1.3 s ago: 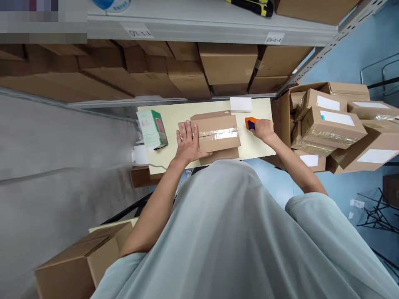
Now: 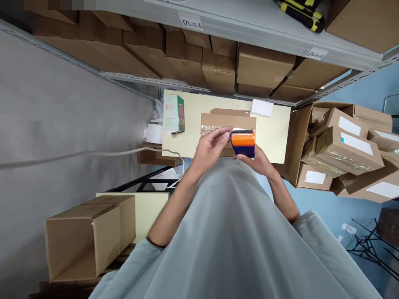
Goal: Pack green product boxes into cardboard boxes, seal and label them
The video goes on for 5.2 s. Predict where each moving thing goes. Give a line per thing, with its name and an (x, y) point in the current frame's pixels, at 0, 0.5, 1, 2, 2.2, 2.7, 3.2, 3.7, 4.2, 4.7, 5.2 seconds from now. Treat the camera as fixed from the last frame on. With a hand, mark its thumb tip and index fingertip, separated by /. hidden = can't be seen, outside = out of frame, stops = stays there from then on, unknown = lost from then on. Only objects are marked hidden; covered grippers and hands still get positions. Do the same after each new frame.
small cardboard shipping box: (228, 129) (228, 129) (228, 129) (228, 129) (228, 129) (228, 129) (230, 130) (230, 133) (219, 119) (226, 118) (225, 135)
orange and blue tape dispenser: (243, 143) (232, 141) (224, 138) (233, 55) (239, 22) outside outside stops
left hand: (228, 133)/(233, 129) (216, 135)/(223, 128) (193, 118)/(198, 121) (190, 11)/(196, 19) outside outside/(192, 6) (204, 125)/(194, 114) (214, 125)/(205, 119) (164, 119)/(167, 107) (186, 136)/(193, 129) (198, 134)/(191, 128)
right hand: (235, 155)/(233, 148) (221, 154)/(227, 141) (220, 150)/(221, 140) (228, 76)/(245, 72) (238, 43)/(251, 39) (240, 4)/outside (235, 88)/(247, 69) (246, 124)/(257, 127) (257, 130)/(252, 133) (247, 146)/(250, 140) (247, 139)/(253, 136)

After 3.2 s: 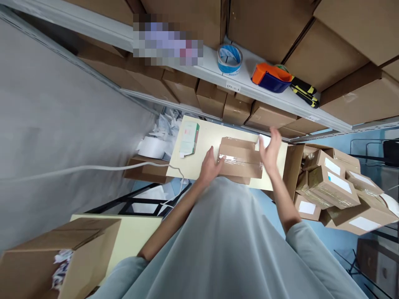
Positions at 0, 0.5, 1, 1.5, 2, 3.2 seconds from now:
small cardboard shipping box: (240, 159) (238, 161) (238, 152) (237, 149) (235, 163) (223, 179)
left hand: (225, 156)/(215, 145) (230, 156)/(221, 148) (205, 154)/(203, 143) (206, 164)/(210, 157) (218, 163)/(208, 155) (183, 199)/(184, 187)
right hand: (261, 136)/(268, 124) (257, 158)/(264, 159) (273, 168)/(266, 168) (257, 177)/(258, 171) (258, 171)/(260, 167) (255, 183)/(261, 189)

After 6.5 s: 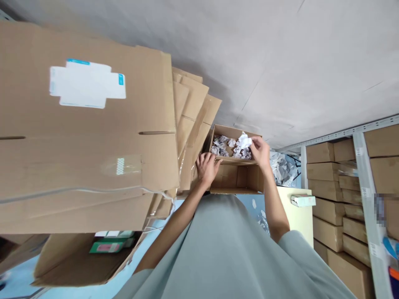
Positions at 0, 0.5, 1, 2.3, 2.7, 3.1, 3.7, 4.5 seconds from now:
small cardboard shipping box: (236, 176) (237, 177) (235, 177) (237, 176) (237, 177) (234, 183) (283, 214) (317, 254)
crumpled paper wad: (244, 142) (238, 178) (238, 178) (238, 178) (238, 178) (241, 182) (278, 217) (289, 247)
crumpled paper wad: hidden hidden (244, 170) (244, 170) (244, 170) (248, 175) (296, 217) (312, 258)
crumpled paper wad: hidden hidden hidden (234, 179) (230, 171) (234, 175) (283, 210) (304, 239)
crumpled paper wad: hidden hidden hidden (223, 172) (223, 172) (227, 175) (279, 204) (298, 226)
left hand: (220, 159)/(217, 159) (222, 160)/(218, 157) (222, 161)/(218, 159) (222, 160)/(219, 158) (221, 160)/(219, 158) (224, 172)/(211, 156) (265, 193)/(259, 178) (312, 218)/(309, 211)
right hand: (249, 142)/(246, 141) (250, 175)/(249, 175) (223, 148)/(226, 142) (233, 183)/(231, 176) (260, 177)/(266, 171) (261, 188)/(257, 193) (316, 241)/(300, 238) (333, 296)/(316, 288)

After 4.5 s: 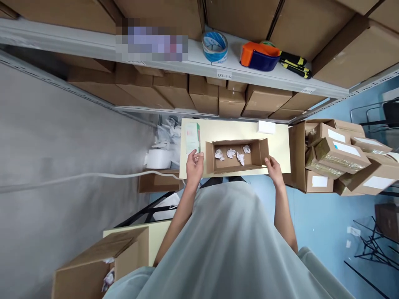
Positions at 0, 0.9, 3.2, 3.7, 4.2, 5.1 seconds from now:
small cardboard shipping box: (237, 156) (235, 158) (236, 156) (234, 155) (238, 155) (173, 279)
green product box: (193, 138) hidden (240, 151) (239, 148) (240, 148) (182, 244)
crumpled paper wad: (241, 158) (241, 158) (241, 158) (241, 158) (241, 159) (198, 234)
crumpled paper wad: (219, 154) (219, 154) (219, 154) (219, 154) (220, 154) (170, 287)
right hand: (266, 157)/(265, 158) (254, 164)/(256, 158) (246, 159)/(247, 153) (263, 156)/(266, 151) (261, 157)/(262, 164) (193, 246)/(212, 239)

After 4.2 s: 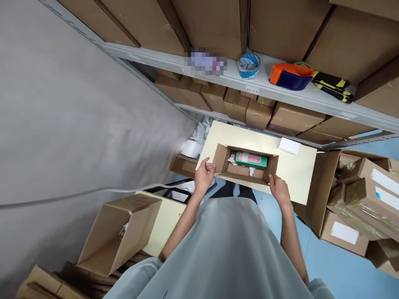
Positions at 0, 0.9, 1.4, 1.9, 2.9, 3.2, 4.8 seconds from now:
small cardboard shipping box: (246, 165) (153, 256) (123, 275) (104, 279) (129, 261) (129, 257) (130, 255)
green product box: (251, 159) (165, 240) (135, 254) (124, 254) stops
crumpled paper wad: (251, 171) (191, 226) (163, 236) (159, 233) stops
crumpled paper wad: (232, 159) (151, 263) (120, 292) outside hidden hidden hidden
crumpled paper wad: hidden hidden hidden hidden hidden (104, 241) (144, 263)
left hand: (213, 165)/(209, 157) (125, 293)/(128, 280) outside outside (99, 285)/(107, 269) (99, 285)/(107, 270) (96, 286)/(106, 269)
right hand: (270, 175)/(268, 183) (176, 235)/(195, 237) unknown

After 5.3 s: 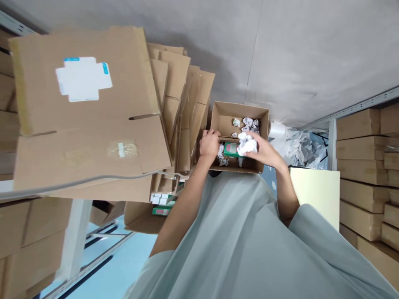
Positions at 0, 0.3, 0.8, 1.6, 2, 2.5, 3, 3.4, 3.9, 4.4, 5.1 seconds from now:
small cardboard shipping box: (237, 156) (236, 156) (236, 157) (270, 208) (292, 236) (323, 236) (330, 236) (330, 237) (334, 242) (332, 246) (325, 243)
green product box: (233, 149) (233, 149) (242, 152) (274, 204) (294, 231) (323, 235) (328, 234) (328, 234) (331, 241) (329, 243) hidden
crumpled paper wad: (223, 162) (223, 162) (226, 164) (256, 200) (280, 221) (317, 226) (325, 229) (325, 229) (325, 231) (323, 233) hidden
bunch of crumpled paper: (246, 145) (243, 159) (250, 166) (274, 224) (293, 252) (324, 254) (328, 250) (328, 250) (327, 250) (326, 254) hidden
left hand: (216, 140)/(222, 137) (215, 141)/(221, 138) (216, 145)/(206, 127) (249, 187)/(250, 183) (284, 211)/(284, 205) (322, 213)/(320, 208) (329, 217)/(329, 205) (318, 232)/(321, 221) (324, 228)/(336, 210) (323, 232)/(332, 214) (329, 226)/(333, 218)
right hand: (245, 152)/(243, 131) (243, 167)/(244, 147) (258, 163)/(260, 160) (291, 238)/(282, 228) (305, 269)/(297, 257) (330, 265)/(320, 254) (348, 259)/(349, 258) (356, 255)/(350, 252) (350, 275)/(341, 261) (348, 281)/(338, 266) (326, 261)/(326, 255)

